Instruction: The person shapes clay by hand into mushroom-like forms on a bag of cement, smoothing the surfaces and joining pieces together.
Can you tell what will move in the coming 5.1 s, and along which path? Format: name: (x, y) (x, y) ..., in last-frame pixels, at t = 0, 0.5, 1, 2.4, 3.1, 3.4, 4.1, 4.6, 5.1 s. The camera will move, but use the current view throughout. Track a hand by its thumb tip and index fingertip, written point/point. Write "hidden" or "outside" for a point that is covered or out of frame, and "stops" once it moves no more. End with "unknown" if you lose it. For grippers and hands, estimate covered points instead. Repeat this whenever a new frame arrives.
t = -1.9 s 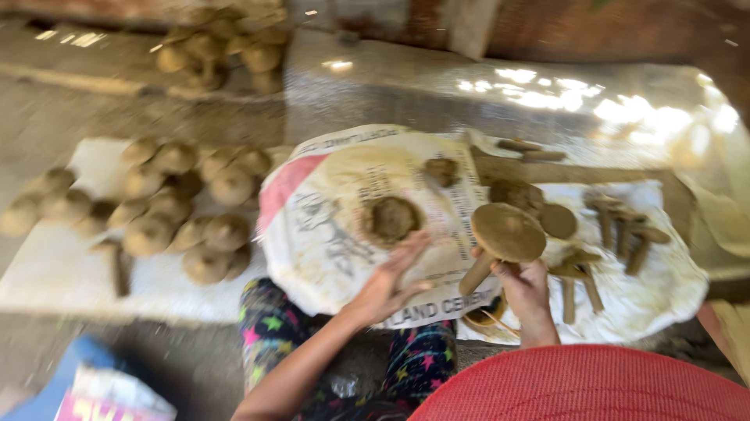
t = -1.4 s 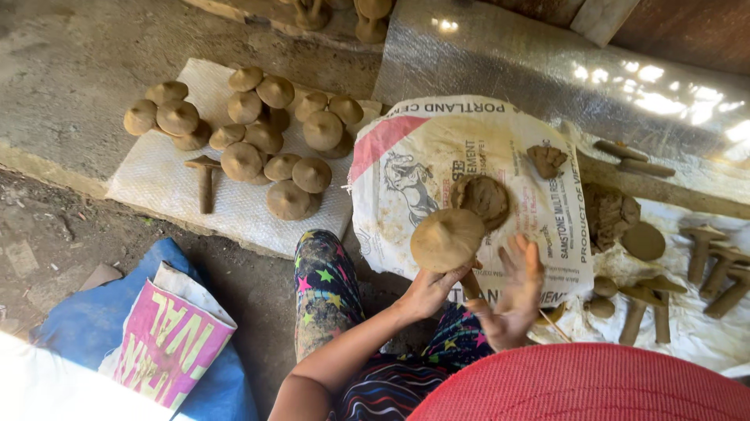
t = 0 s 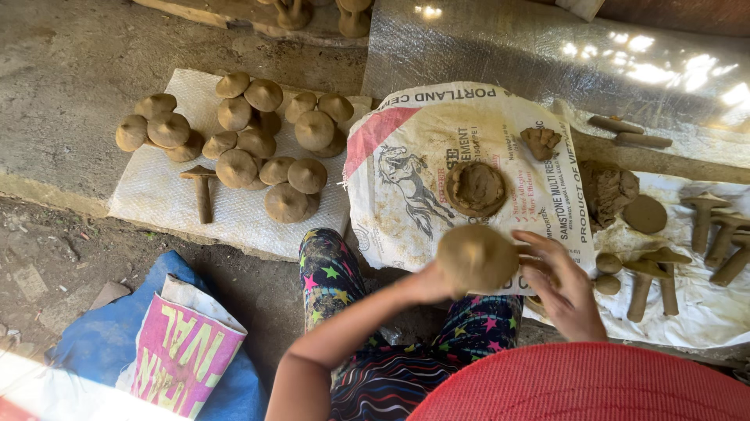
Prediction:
clay mushroom with a wide pointed cap: (476, 261) (512, 149) (502, 144) (483, 142) (485, 149) (482, 151) (483, 153) (482, 149) (480, 146)
left hand: (479, 281)/(491, 250) (507, 164)/(507, 147) (497, 152)/(496, 135) (473, 163)/(473, 160) (481, 172)/(474, 161) (465, 215)/(455, 177) (452, 195)/(458, 176) (454, 195)/(449, 171) (453, 198)/(462, 151)
right hand: (538, 269)/(533, 238) (484, 184)/(497, 163) (482, 177)/(479, 156) (472, 187)/(474, 172) (471, 186)/(473, 167) (463, 187)/(471, 152) (462, 189)/(472, 150) (464, 187)/(477, 148) (476, 195)/(480, 156)

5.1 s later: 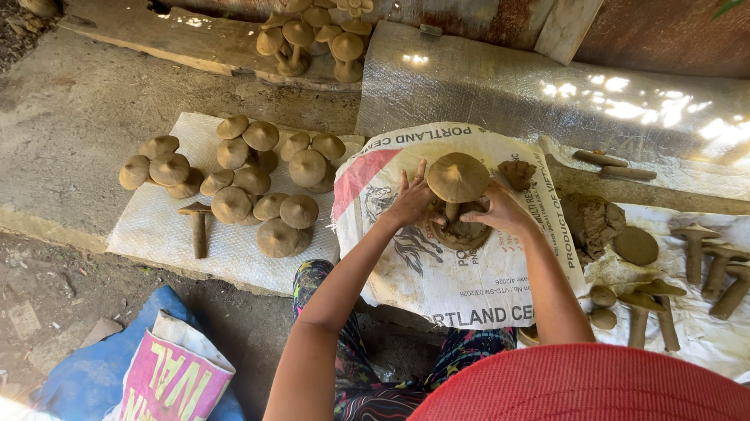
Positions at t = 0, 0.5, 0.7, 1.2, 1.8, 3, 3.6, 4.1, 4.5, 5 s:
clay mushroom with a long stem: (637, 317) (637, 317) (637, 317) (637, 317) (637, 317) (687, 272) (528, 244) (538, 207) (527, 200) (516, 191)
left hand: (441, 224)/(448, 179) (442, 220)/(444, 201) (441, 218)/(440, 199) (450, 213)/(450, 197) (430, 247)/(417, 206) (436, 223)/(430, 189) (475, 276)/(475, 247) (447, 215)/(441, 187) (468, 206)/(461, 194) (469, 201)/(465, 197)
right hand: (462, 221)/(466, 184) (463, 223)/(466, 208) (463, 225)/(466, 201) (469, 220)/(473, 204) (629, 310)/(634, 320) (674, 279)/(683, 254) (493, 265)/(502, 226) (505, 213)/(516, 200) (489, 209)/(507, 191) (480, 206)/(503, 184)

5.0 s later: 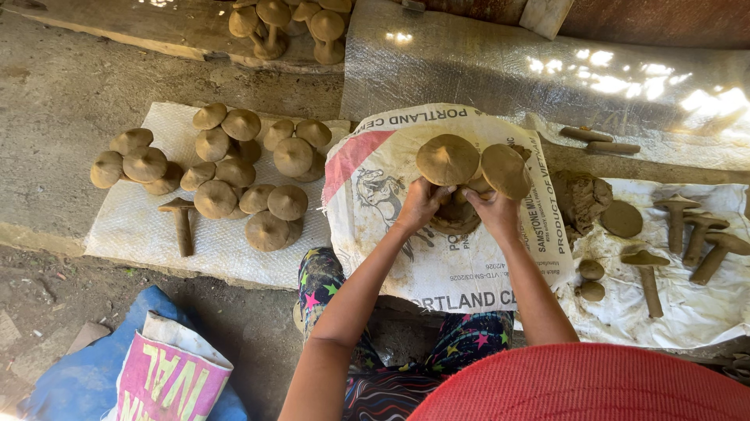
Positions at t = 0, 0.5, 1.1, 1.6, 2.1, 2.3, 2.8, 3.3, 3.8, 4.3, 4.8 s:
left hand: (454, 187)/(450, 182) (451, 202)/(445, 183) (451, 210)/(449, 181) (403, 164)/(415, 130) (474, 176)/(477, 151) (470, 176)/(477, 152) (472, 176)/(479, 151) (457, 172)/(448, 115) (447, 210)/(443, 181) (445, 215)/(446, 185) (448, 218)/(452, 188)
right hand: (465, 191)/(487, 168) (457, 200)/(483, 170) (454, 203)/(476, 173) (474, 208)/(488, 181) (490, 168)/(499, 152) (502, 165)/(509, 152) (494, 161)/(501, 148) (522, 157)/(529, 132) (466, 224)/(483, 208) (465, 214)/(477, 202) (466, 199)/(482, 188)

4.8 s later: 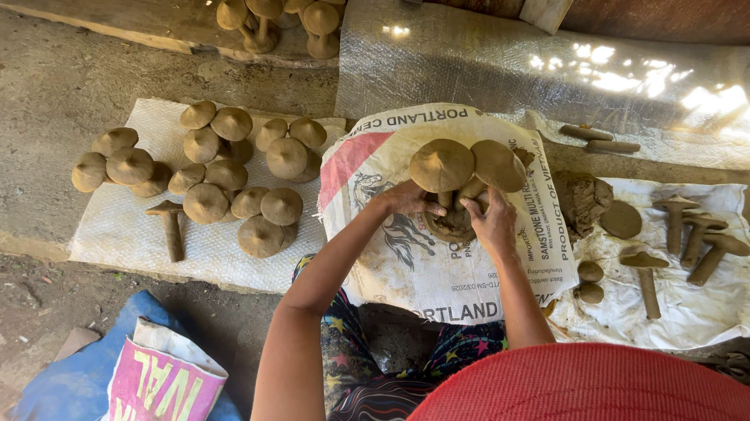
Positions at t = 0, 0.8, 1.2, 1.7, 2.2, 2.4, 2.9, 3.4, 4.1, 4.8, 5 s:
left hand: (444, 219)/(448, 189) (420, 145)/(429, 121) (472, 180)/(479, 158) (464, 185)/(476, 160) (482, 178)/(479, 136) (478, 178)/(476, 124) (469, 191)/(469, 147) (474, 209)/(468, 171) (415, 288)/(452, 267) (484, 305)/(446, 225) (478, 292)/(455, 213)
right hand: (462, 200)/(479, 189) (551, 163)/(549, 155) (494, 153)/(495, 142) (553, 169)/(563, 149) (574, 259)/(581, 256) (553, 243)/(581, 236) (547, 234)/(575, 225) (567, 232)/(583, 229) (475, 288)/(485, 270) (469, 277)/(493, 232) (489, 280)/(516, 237)

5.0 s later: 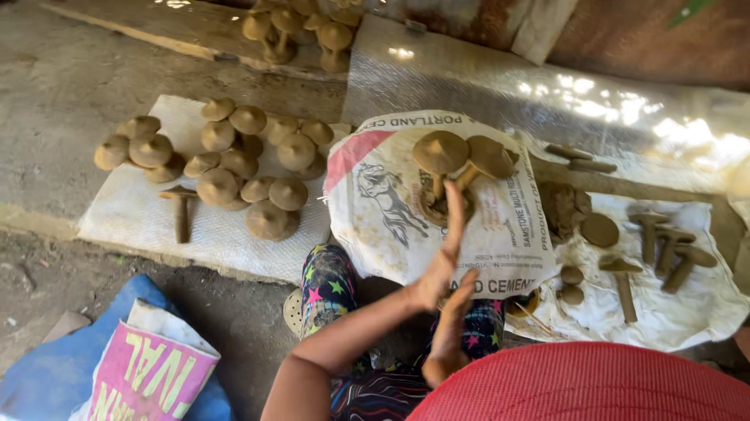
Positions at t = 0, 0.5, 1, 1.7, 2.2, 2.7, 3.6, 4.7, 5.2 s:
small rolled piece of clay: (514, 307) (489, 305) (464, 279) (527, 218) hidden hidden hidden hidden hidden
left hand: (476, 272)/(457, 205) (470, 289)/(492, 243) (444, 260)/(485, 225) (425, 235)/(405, 187) (444, 224)/(449, 182) (448, 223)/(454, 190) (449, 222)/(455, 187) (444, 211)/(442, 184) (447, 217)/(435, 194)
right hand: (484, 272)/(511, 235) (500, 260)/(527, 222) (502, 250)/(531, 216) (530, 233)/(529, 228) (477, 208)/(481, 204) (461, 213)/(468, 203) (463, 222)/(475, 211) (448, 207)/(472, 187) (459, 216)/(485, 195)

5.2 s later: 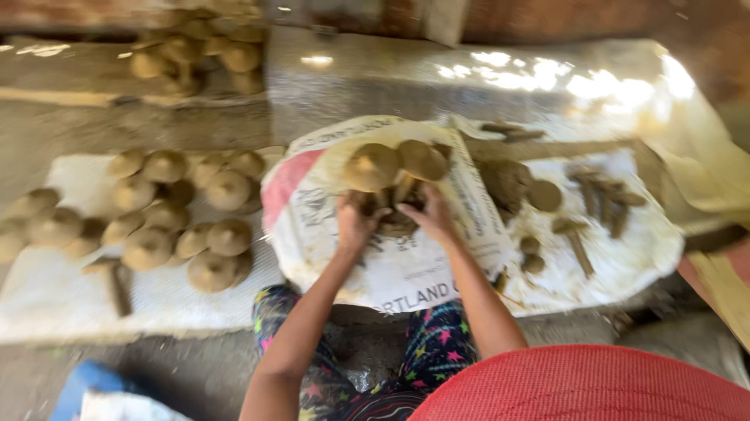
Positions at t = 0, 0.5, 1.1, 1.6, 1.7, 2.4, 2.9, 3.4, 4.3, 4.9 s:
left hand: (387, 212)/(370, 192) (386, 207)/(375, 201) (392, 222)/(366, 193) (394, 225)/(389, 172) (396, 225)/(392, 172) (389, 220)/(388, 181) (389, 219)/(386, 174) (389, 218)/(388, 176) (395, 165)/(394, 133) (400, 178)/(396, 151)
right hand: (399, 207)/(420, 180) (406, 206)/(416, 187) (403, 203)/(414, 183) (411, 209)/(417, 187) (410, 208)/(415, 187) (410, 228)/(415, 192) (408, 223)/(414, 192) (409, 222)/(415, 195) (451, 127)/(435, 125) (422, 145)/(421, 134)

